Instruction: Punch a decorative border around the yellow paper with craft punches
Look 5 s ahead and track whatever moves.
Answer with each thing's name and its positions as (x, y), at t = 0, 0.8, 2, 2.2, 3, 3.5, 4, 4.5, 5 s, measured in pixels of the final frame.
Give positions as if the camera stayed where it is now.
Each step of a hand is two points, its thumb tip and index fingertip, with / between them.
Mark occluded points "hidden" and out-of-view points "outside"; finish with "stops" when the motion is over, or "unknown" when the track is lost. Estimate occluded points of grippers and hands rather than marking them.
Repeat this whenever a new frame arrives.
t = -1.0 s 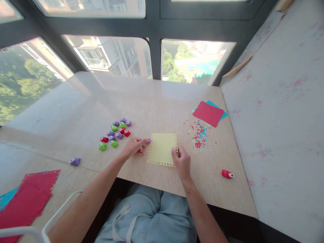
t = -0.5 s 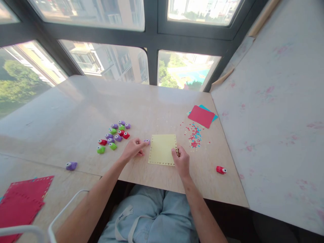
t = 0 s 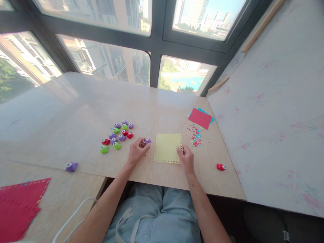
yellow paper sheet: (168, 148) (162, 150) (170, 142) (184, 143) (193, 156) (190, 158) (201, 148) (194, 146) (210, 144)
purple craft punch: (147, 141) (141, 139) (139, 138) (140, 138) (142, 141) (144, 142) (144, 143) stops
left hand: (150, 143)/(148, 142) (144, 140)/(141, 140) (142, 140)/(139, 140) (143, 140)/(140, 140) (146, 145)/(143, 142) (147, 146)/(144, 143) stops
right hand: (178, 148)/(177, 149) (173, 146)/(171, 143) (181, 141)/(179, 140) (196, 142)/(194, 140) (206, 151)/(202, 149) (203, 153)/(200, 152) (216, 151)/(213, 147) (207, 149)/(203, 145) (227, 151)/(222, 148)

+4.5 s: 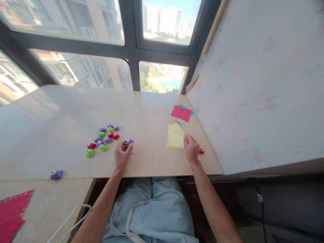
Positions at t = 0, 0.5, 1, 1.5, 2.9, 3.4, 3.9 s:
yellow paper sheet: (175, 136) (187, 131) (166, 143) (165, 148) (167, 154) stops
purple craft punch: (130, 142) (130, 141) (180, 147) (200, 144) stops
green craft punch: (103, 147) (103, 147) (103, 147) (103, 147) (103, 147) (103, 147) (109, 151)
left hand: (133, 143)/(130, 142) (133, 144)/(130, 142) (182, 151)/(181, 147) (198, 145)/(200, 145) (115, 144)/(114, 140) (105, 148)/(100, 145) (111, 151)/(109, 149)
right hand: (185, 137)/(183, 134) (199, 134)/(197, 133) (179, 149)/(176, 148) (176, 150)/(175, 148) (176, 152)/(177, 150) (175, 152)/(178, 150) (173, 150)/(174, 149)

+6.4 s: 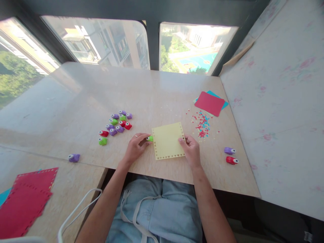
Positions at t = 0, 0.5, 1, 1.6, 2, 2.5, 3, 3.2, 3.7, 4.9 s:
right hand: (180, 138)/(178, 137) (180, 139)/(179, 137) (180, 139)/(178, 137) (178, 140)/(177, 137) (177, 139)/(176, 136) stops

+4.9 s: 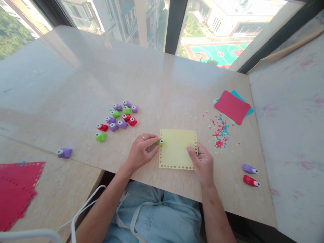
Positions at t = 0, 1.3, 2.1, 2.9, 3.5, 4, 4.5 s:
left hand: (158, 145)/(162, 139) (152, 140)/(152, 137) (162, 139)/(152, 146) (164, 141)/(152, 144) stops

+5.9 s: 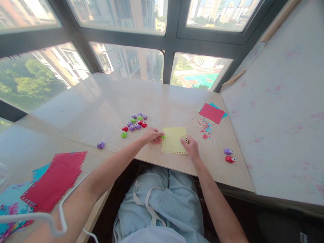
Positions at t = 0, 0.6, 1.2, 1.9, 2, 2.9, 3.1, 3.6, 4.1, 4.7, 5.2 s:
green craft punch: (163, 136) (160, 134) (160, 130) stops

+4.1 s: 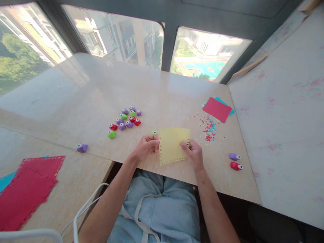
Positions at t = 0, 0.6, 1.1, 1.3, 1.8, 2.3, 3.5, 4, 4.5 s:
yellow paper sheet: (174, 146) (174, 144) (174, 145) (175, 144) (174, 144) (174, 145) (175, 145) (174, 144) (179, 139)
left hand: (160, 142)/(157, 144) (160, 141)/(157, 138) (160, 142)/(157, 138) (159, 139)/(157, 138) (161, 143)/(158, 137) (160, 143)/(158, 137) (161, 142)/(159, 140) (161, 142)/(160, 139) (149, 135)/(147, 134)

